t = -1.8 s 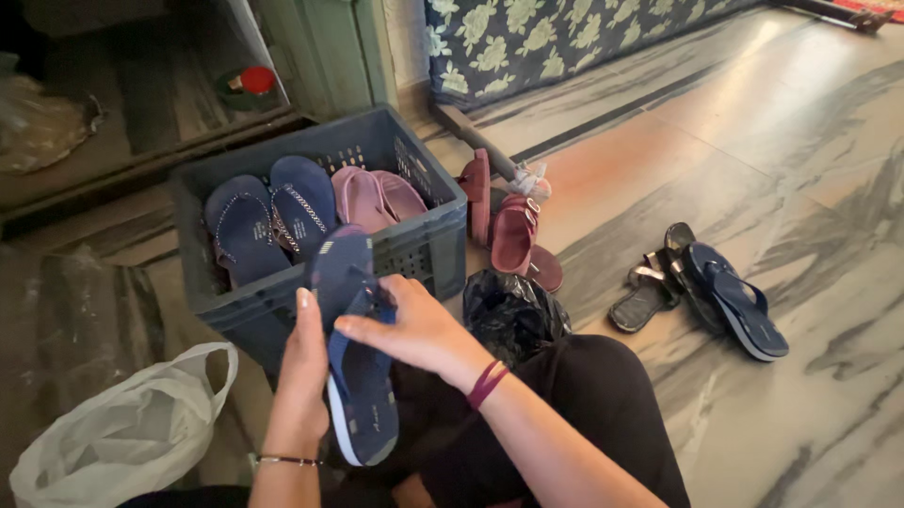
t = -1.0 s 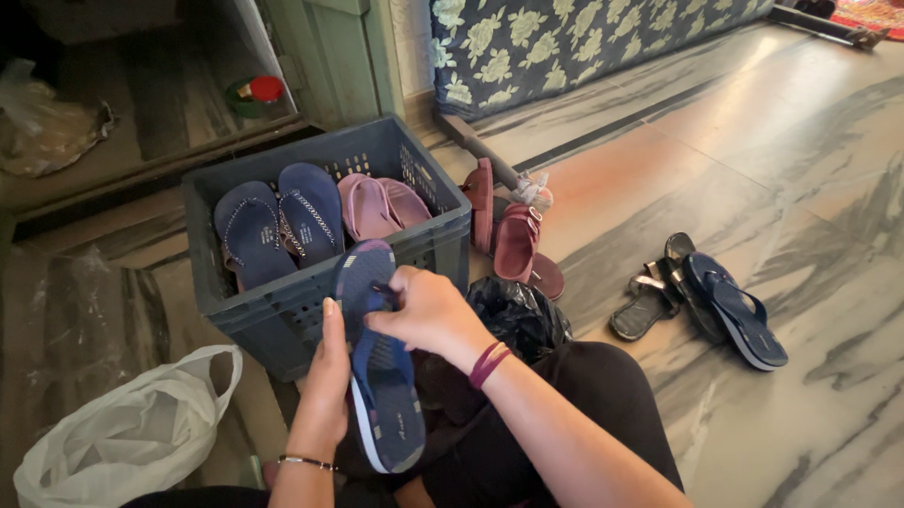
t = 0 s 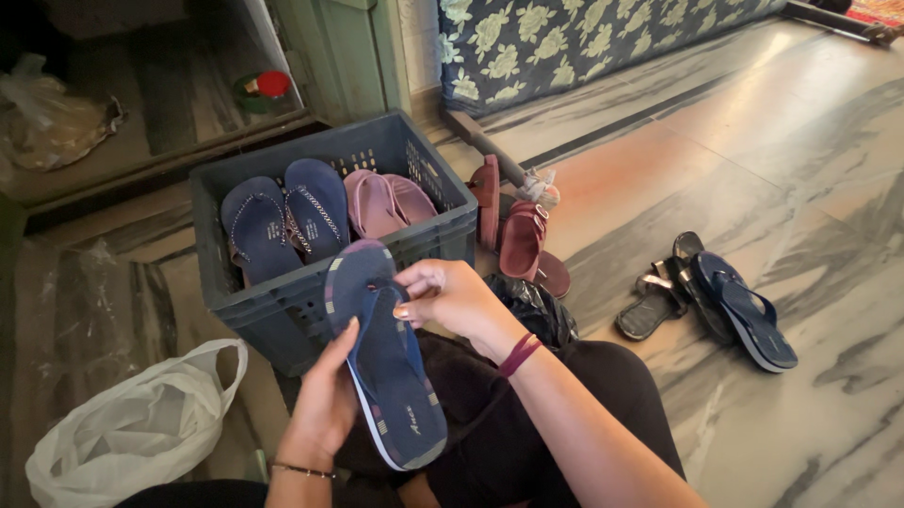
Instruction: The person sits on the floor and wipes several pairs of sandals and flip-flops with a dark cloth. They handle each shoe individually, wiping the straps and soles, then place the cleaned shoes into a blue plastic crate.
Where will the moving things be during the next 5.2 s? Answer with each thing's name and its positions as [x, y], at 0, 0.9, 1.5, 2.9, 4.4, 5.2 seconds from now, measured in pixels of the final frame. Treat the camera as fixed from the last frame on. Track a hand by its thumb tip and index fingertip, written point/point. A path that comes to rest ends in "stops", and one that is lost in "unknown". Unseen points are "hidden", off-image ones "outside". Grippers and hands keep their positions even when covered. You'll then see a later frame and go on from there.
navy flip-flop with patterned rim: [384, 356] [382, 346] [359, 293] [362, 190] [354, 184] [354, 184]
left hand: [350, 319]/[376, 315] [332, 312]/[375, 312] [310, 256]/[344, 246] [337, 177]/[331, 181] [494, 194]/[488, 182] [665, 288]/[661, 272]
right hand: [401, 311]/[393, 288] [388, 313]/[385, 281] [377, 290]/[372, 247] [376, 168]/[368, 158] [501, 206]/[495, 180] [679, 284]/[684, 267]

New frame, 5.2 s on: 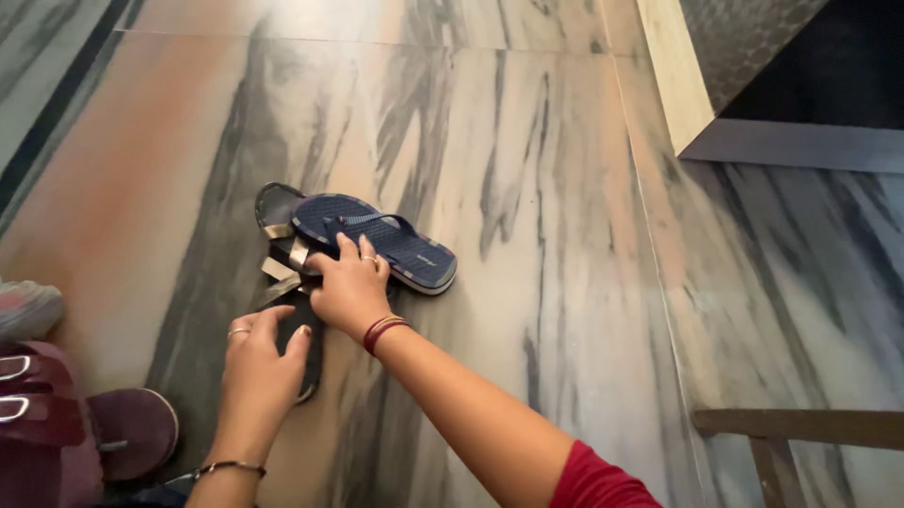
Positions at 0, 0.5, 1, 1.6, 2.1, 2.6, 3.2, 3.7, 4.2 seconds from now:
navy flip-flop with patterned rim: [376, 241] [294, 250] outside outside outside outside outside outside outside
left hand: [303, 331]/[287, 310] [237, 341]/[217, 325] outside outside outside outside outside outside outside
right hand: [323, 292]/[313, 264] [263, 293]/[267, 263] outside outside outside outside outside unknown

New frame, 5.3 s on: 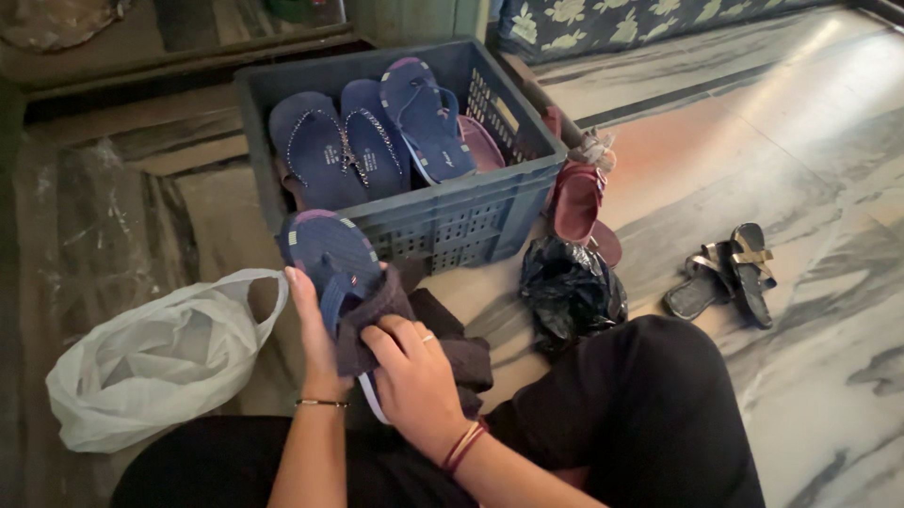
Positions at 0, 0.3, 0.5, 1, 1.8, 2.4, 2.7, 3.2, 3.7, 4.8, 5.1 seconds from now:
navy flip-flop with patterned rim: [346, 303] [347, 314] [351, 314] [336, 306] [344, 309] [335, 297] [297, 284] [321, 290] [343, 279] stops
dark cloth: [403, 325] [388, 295] [391, 290] [407, 332] [421, 335] [391, 308] [410, 349] [420, 346] [402, 315] [397, 332] [398, 335]
left hand: [285, 273]/[360, 262] [276, 275]/[331, 248] [278, 278]/[320, 248] [273, 278]/[340, 256] [281, 270]/[355, 256] [285, 291]/[364, 259] [233, 296]/[313, 247] [266, 296]/[336, 253] [316, 275]/[345, 252] [363, 283]/[319, 258] [357, 279]/[316, 256]
right hand: [379, 365]/[363, 326] [389, 324]/[364, 296] [408, 309]/[386, 276] [374, 353]/[380, 330] [389, 361]/[364, 330] [386, 307]/[378, 276] [398, 385]/[367, 354] [390, 367]/[365, 331] [404, 328]/[403, 307] [398, 334]/[385, 302] [395, 351]/[378, 325]

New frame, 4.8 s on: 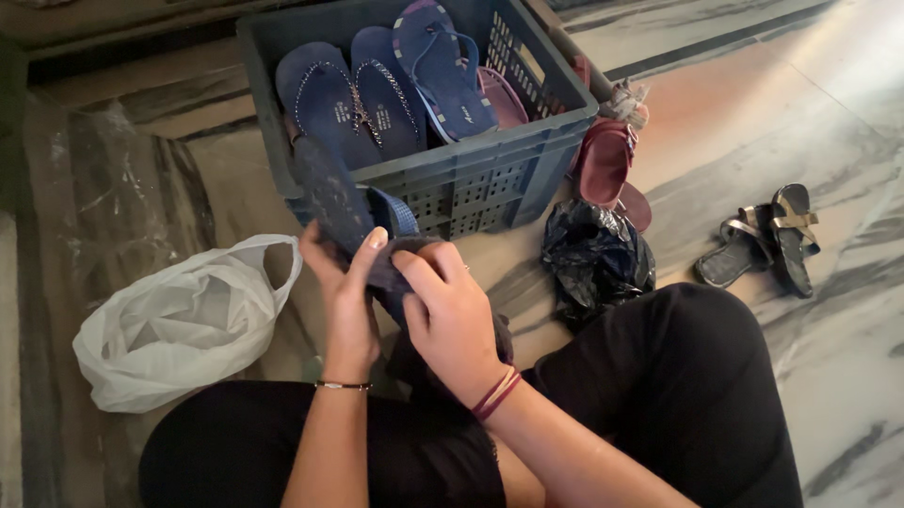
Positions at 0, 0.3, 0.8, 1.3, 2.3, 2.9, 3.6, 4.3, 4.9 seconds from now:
navy flip-flop with patterned rim: [356, 229] [355, 228] [351, 236] [360, 255] [331, 234] [390, 244] [413, 250] [406, 264] [405, 254]
dark cloth: [410, 289] [411, 292] [429, 323] [443, 289] [430, 330] [442, 321] [459, 310] [447, 333] [444, 337]
left hand: [374, 238]/[329, 213] [367, 234]/[326, 211] [356, 236]/[307, 217] [308, 232]/[377, 215] [339, 233]/[309, 205] [423, 258]/[345, 197] [442, 281]/[386, 203] [436, 294]/[393, 208] [436, 274]/[374, 202]
right hand: [411, 292]/[397, 258] [408, 309]/[390, 282] [454, 328]/[433, 308] [438, 255]/[423, 242] [434, 287]/[433, 270] [427, 210]/[412, 167] [485, 205]/[463, 166] [452, 226]/[424, 190] [465, 235]/[446, 190]

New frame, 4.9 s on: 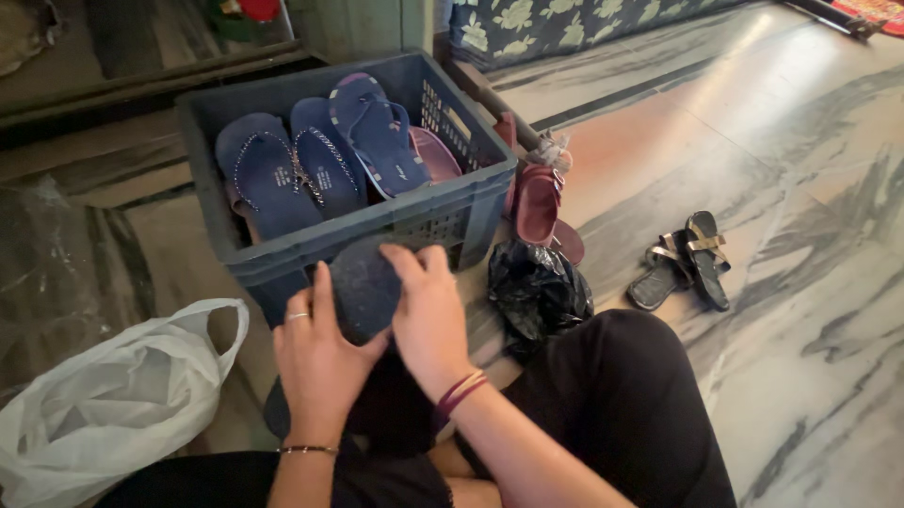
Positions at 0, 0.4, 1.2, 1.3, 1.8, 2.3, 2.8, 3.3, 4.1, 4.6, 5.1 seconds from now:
navy flip-flop with patterned rim: [353, 313] [354, 295] [487, 150] [526, 134] [681, 110] [709, 113] [654, 118] [492, 141] [382, 204] [359, 214] [409, 243]
dark cloth: [395, 392] [400, 373] [514, 268] [554, 242] [662, 253] [681, 249] [642, 246] [544, 188] [491, 280] [535, 296] [527, 276]
left hand: [386, 329]/[319, 266] [382, 319]/[303, 264] [523, 172]/[437, 105] [571, 144]/[480, 80] [721, 123]/[665, 39] [748, 131]/[686, 51] [690, 136]/[618, 69] [538, 123]/[448, 109] [323, 142]/[394, 161] [305, 184]/[355, 183] [361, 196]/[407, 199]
right hand: [409, 290]/[387, 249] [425, 251]/[408, 207] [541, 197]/[561, 142] [576, 178]/[595, 141] [740, 134]/[731, 141] [765, 141]/[750, 142] [711, 145]/[685, 144] [540, 174]/[541, 178] [490, 202]/[495, 196] [407, 258]/[402, 237] [427, 193]/[432, 191]

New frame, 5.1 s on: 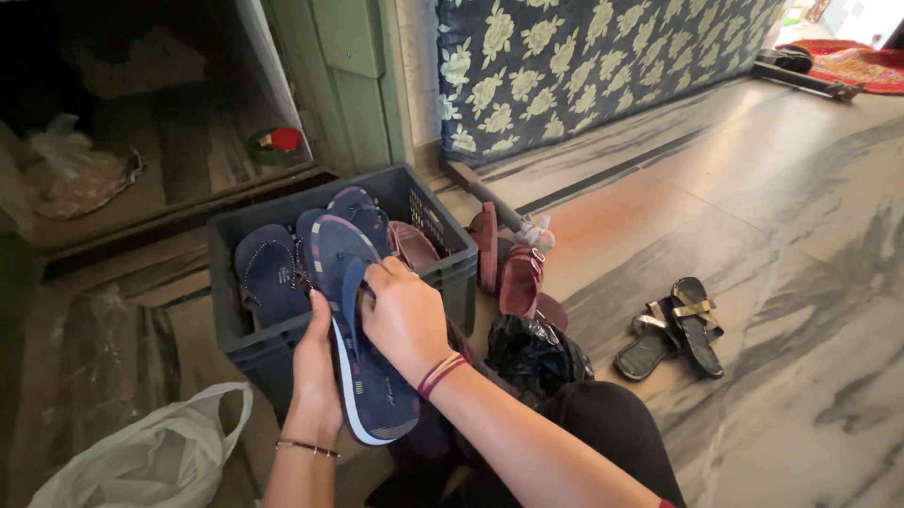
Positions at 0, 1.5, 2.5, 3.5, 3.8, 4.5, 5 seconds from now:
navy flip-flop with patterned rim: [359, 329] [312, 338] [307, 344] [339, 386] [352, 392] [356, 432] [340, 407]
dark cloth: [455, 353] [438, 422] [427, 433] [443, 406] [428, 413] [435, 384] [401, 372]
left hand: [314, 294]/[360, 292] [256, 313]/[314, 295] [253, 320]/[316, 300] [289, 348]/[332, 330] [310, 353]/[352, 341] [325, 373]/[358, 378] [300, 365]/[347, 370]
right hand: [363, 288]/[368, 286] [354, 390]/[331, 368] [366, 414]/[335, 400] [367, 334]/[370, 323] [388, 346]/[389, 341] [335, 336]/[307, 322] [368, 292]/[362, 284]

